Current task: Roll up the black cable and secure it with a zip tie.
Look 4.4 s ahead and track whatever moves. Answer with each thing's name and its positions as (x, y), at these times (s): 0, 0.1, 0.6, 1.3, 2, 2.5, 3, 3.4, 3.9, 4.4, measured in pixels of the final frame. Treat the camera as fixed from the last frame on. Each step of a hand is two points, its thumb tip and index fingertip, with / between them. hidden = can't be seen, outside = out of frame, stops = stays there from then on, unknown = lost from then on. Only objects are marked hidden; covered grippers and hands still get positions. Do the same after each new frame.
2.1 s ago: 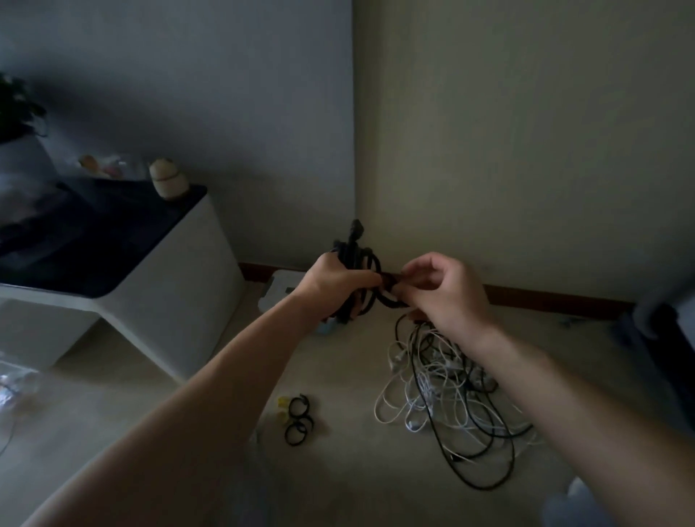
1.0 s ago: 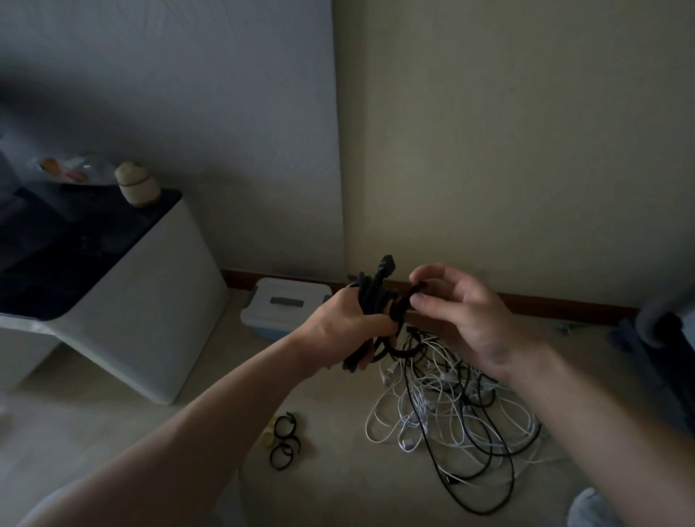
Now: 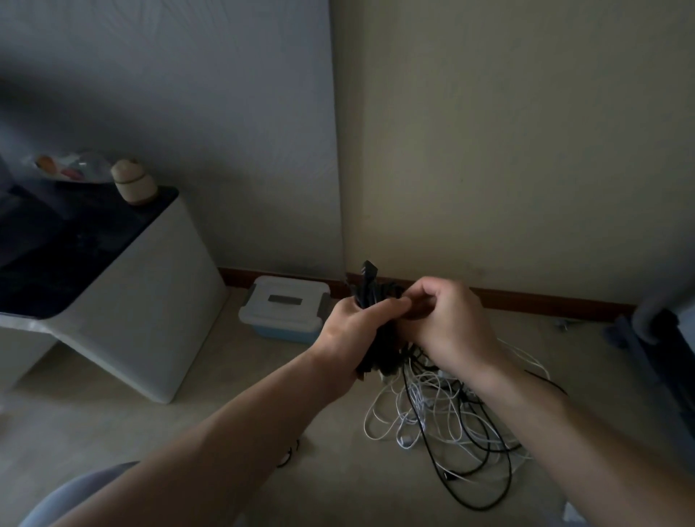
coiled black cable: (379, 324) (380, 326) (385, 339) (374, 330) (381, 339) (389, 344) (389, 345) (385, 360) (381, 373) (384, 386)
black cable tie: (403, 308) (404, 309) (413, 321) (399, 327) hidden hidden hidden hidden hidden (395, 348)
left hand: (404, 303)/(409, 316) (407, 303)/(409, 318) (422, 320)/(416, 329) (404, 289)/(408, 331) (358, 276)/(392, 315) (381, 298)/(398, 323) (383, 346)/(382, 329) (375, 345)/(387, 343) (382, 345)/(391, 345) (385, 350)/(389, 344)
right hand: (392, 322)/(399, 312) (393, 320)/(399, 314) (404, 330)/(401, 322) (374, 343)/(369, 314) (369, 345)/(372, 318) (377, 346)/(373, 320) (379, 346)/(383, 316) (377, 355)/(378, 331) (384, 367)/(380, 342) (386, 377)/(378, 353)

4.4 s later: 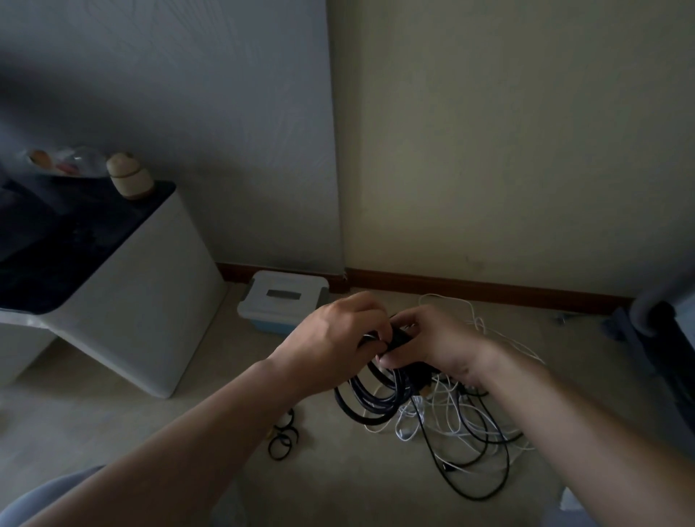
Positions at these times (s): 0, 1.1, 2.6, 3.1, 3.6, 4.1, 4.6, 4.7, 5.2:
coiled black cable: (382, 378) (383, 416) (372, 405) (376, 372) (379, 370) (377, 376) (376, 366) (378, 370) (383, 375)
black cable tie: (393, 340) (393, 364) (387, 335) (375, 322) (374, 317) (374, 328) (377, 316) (382, 318) (381, 322)
left hand: (383, 342)/(387, 336) (390, 369)/(383, 353) (384, 358)/(384, 348) (373, 325)/(380, 333) (371, 321)/(381, 328) (373, 321)/(380, 339) (377, 316)/(377, 329) (380, 321)/(380, 333) (381, 325)/(387, 334)
right hand: (384, 369)/(377, 345) (393, 402)/(373, 366) (386, 340)/(393, 323) (379, 339)/(385, 320) (377, 334)/(383, 321) (385, 343)/(380, 328) (383, 333)/(375, 314) (383, 340)/(375, 314) (384, 343)/(368, 302)

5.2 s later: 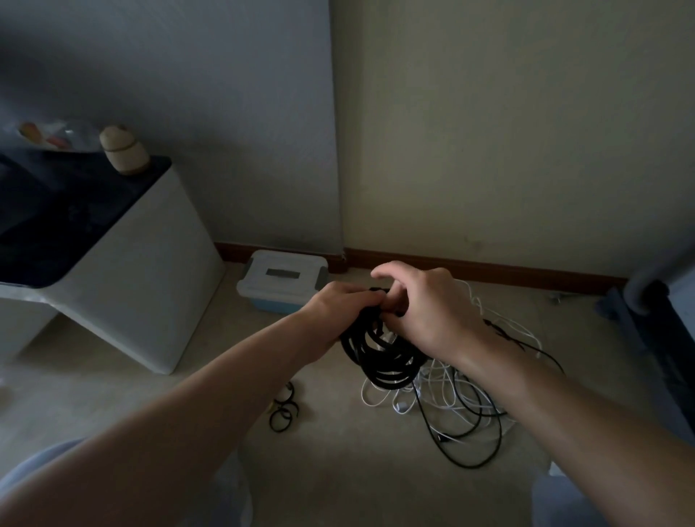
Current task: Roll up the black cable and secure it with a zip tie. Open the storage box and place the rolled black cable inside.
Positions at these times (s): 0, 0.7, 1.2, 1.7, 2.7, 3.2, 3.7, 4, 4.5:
coiled black cable: (383, 346) (386, 349) (387, 342) (385, 346) (361, 318) (370, 315) (332, 303) stops
left hand: (382, 297)/(388, 307) (388, 297)/(394, 304) (392, 289)/(395, 300) (391, 287)/(391, 304) (374, 303)/(359, 290) (372, 311)/(360, 293) (296, 284)/(301, 282) (283, 291)/(279, 283) (298, 300)/(305, 281)
right hand: (385, 315)/(369, 274) (389, 316)/(360, 264) (393, 311)/(372, 264) (389, 309)/(375, 249) (365, 288)/(361, 305) (337, 279)/(338, 293) (329, 280)/(337, 289) (337, 282)/(343, 289) (324, 277)/(336, 290)

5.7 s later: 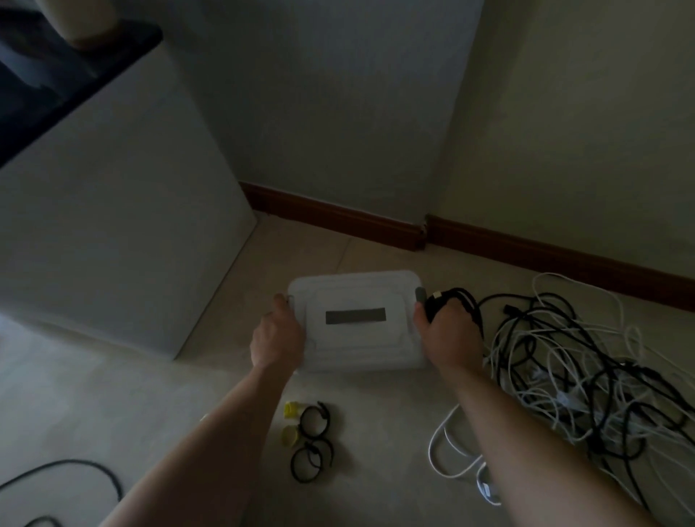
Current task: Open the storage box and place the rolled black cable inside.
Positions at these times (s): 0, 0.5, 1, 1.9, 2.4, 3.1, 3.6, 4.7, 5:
coiled black cable: (454, 306) (455, 338) (471, 324) (466, 338) (540, 316) (494, 293) (438, 317) (356, 312) (367, 322)
blue storage box: (356, 332) (361, 342) (364, 338) (356, 335) (429, 300) (384, 281) (342, 314) (345, 323) (348, 327)
translucent white box lid: (356, 318) (360, 329) (364, 325) (229, 287) (266, 311) (298, 342) (336, 366) hidden hidden
left hand: (288, 310)/(285, 305) (287, 315)/(287, 311) (355, 325)/(352, 308) (237, 303)/(242, 291) (280, 322)/(282, 312) (308, 370)/(291, 351) (355, 396)/(355, 370) (286, 349)/(275, 342) (285, 353)/(277, 349)
right hand: (420, 298)/(446, 316) (441, 323)/(450, 335) (441, 309)/(450, 330) (419, 346)/(441, 352) (503, 305)/(512, 317) (460, 284)/(474, 299) (404, 310)/(424, 316) (337, 322)/(345, 306) (334, 345)/(357, 321)

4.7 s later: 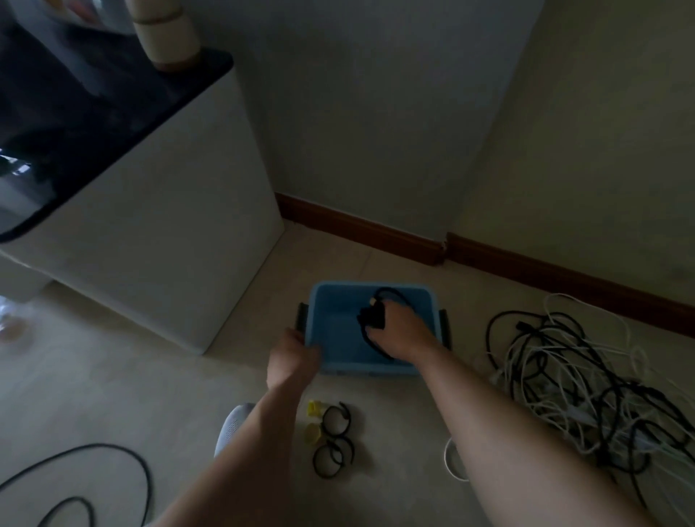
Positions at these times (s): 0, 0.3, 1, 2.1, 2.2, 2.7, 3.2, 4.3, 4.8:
coiled black cable: (384, 318) (391, 329) (372, 336) (372, 336) (372, 337) (373, 336) (370, 339) (369, 340) (370, 346)
left hand: (317, 349)/(306, 342) (316, 353)/(308, 349) (366, 345)/(363, 328) (365, 344)/(350, 344) (367, 341)/(344, 336) (377, 326)/(352, 329) (347, 323)/(343, 312) (358, 330)/(356, 331) (368, 340)/(360, 334)
right hand: (367, 326)/(373, 312) (360, 349)/(381, 327) (373, 355)/(370, 349) (400, 335)/(397, 335) (402, 335)/(399, 331) (380, 329)/(395, 324) (387, 345)/(389, 331) (370, 337)/(378, 323) (373, 350)/(380, 330)

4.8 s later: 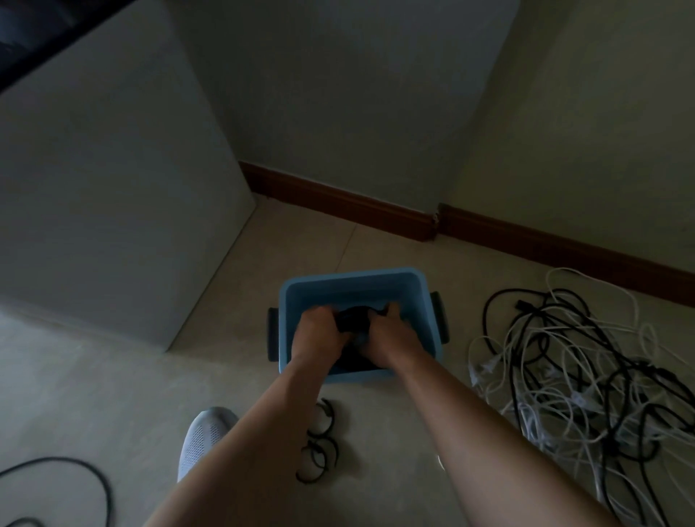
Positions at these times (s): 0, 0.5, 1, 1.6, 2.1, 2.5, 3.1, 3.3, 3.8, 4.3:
coiled black cable: (354, 335) (358, 331) (366, 327) (371, 331) (355, 328) (358, 308) outside hidden hidden hidden
left hand: (351, 329)/(342, 323) (335, 320)/(338, 321) (356, 301)/(350, 297) (331, 347)/(323, 336) (351, 321)/(340, 325) (381, 290)/(371, 317) unknown
right hand: (358, 339)/(365, 316) (358, 346)/(366, 306) (373, 325)/(379, 306) (426, 343)/(421, 307) (366, 340)/(360, 328) (328, 346)/(348, 306) unknown

